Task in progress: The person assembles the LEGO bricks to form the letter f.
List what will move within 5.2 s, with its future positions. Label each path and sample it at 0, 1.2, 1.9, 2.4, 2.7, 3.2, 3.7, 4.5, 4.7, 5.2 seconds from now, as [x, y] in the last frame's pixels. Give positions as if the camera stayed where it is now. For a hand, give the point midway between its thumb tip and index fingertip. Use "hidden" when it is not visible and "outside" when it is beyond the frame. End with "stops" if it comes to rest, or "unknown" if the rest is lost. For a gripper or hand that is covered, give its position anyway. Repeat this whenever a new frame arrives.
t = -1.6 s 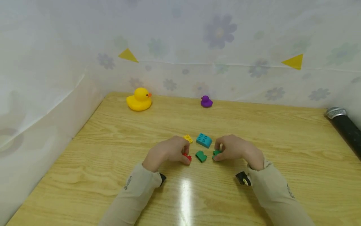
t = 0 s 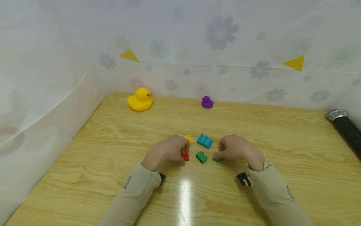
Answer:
left hand: [188, 160] [188, 159] [187, 159] [187, 159] [187, 159] [187, 159] [187, 155] [186, 151] [186, 152] [187, 155]
right hand: [218, 156] [218, 157] [220, 154] [220, 153] [219, 154] [218, 156] [216, 153] [215, 146] [215, 148] [215, 156]

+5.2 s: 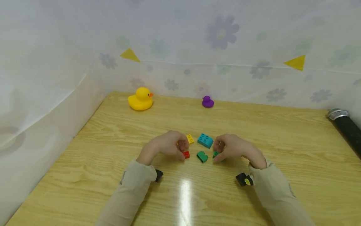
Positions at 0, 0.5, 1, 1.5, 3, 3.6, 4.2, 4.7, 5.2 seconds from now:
red LEGO brick: [186, 154] [185, 154] [185, 155] [185, 153] [190, 137] [191, 139] [195, 142] stops
green LEGO brick: [216, 154] [215, 154] [216, 153] [216, 153] [207, 133] [203, 134] stops
left hand: [188, 155] [187, 156] [187, 155] [187, 152] [193, 135] [195, 139] [198, 140] stops
right hand: [216, 156] [215, 156] [216, 155] [215, 152] [208, 133] [205, 134] stops

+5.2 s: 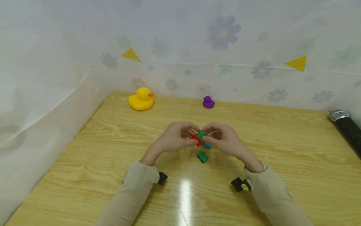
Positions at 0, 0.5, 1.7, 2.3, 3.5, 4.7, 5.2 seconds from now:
red LEGO brick: [197, 140] [198, 137] [199, 137] [198, 142] [188, 127] stops
green LEGO brick: [201, 135] [203, 132] [204, 133] [202, 135] [192, 120] stops
long yellow LEGO brick: [188, 140] [188, 140] [188, 140] [188, 140] [180, 140] [181, 138] [181, 136]
left hand: [200, 137] [200, 138] [203, 138] [204, 140] [192, 123] stops
right hand: [204, 136] [206, 134] [206, 134] [204, 136] [185, 137] [181, 134] [182, 135]

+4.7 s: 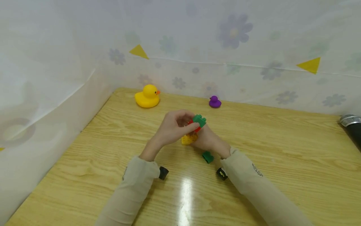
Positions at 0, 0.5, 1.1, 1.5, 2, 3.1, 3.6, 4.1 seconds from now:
long yellow LEGO brick: [189, 139] [189, 136] [207, 130] [215, 126] [216, 124] [210, 124] stops
right hand: [187, 134] [188, 134] [206, 131] [214, 127] [215, 126] [211, 126] stops

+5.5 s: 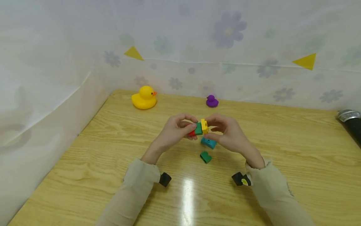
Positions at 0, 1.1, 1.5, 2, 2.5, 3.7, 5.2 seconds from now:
green LEGO brick: [199, 129] [200, 127] [198, 128] [198, 129] [200, 134] [191, 129] [193, 132]
long yellow LEGO brick: [204, 126] [206, 125] [203, 126] [204, 125] [204, 128] [194, 122] [197, 125]
green LEGO brick: [206, 158] [206, 158] [206, 158] [206, 158] [206, 158] [206, 158] [204, 138]
left hand: [198, 124] [202, 130] [200, 131] [201, 130] [202, 138] [195, 127] [197, 130]
right hand: [205, 130] [206, 128] [205, 129] [205, 128] [205, 129] [205, 152] [207, 141]

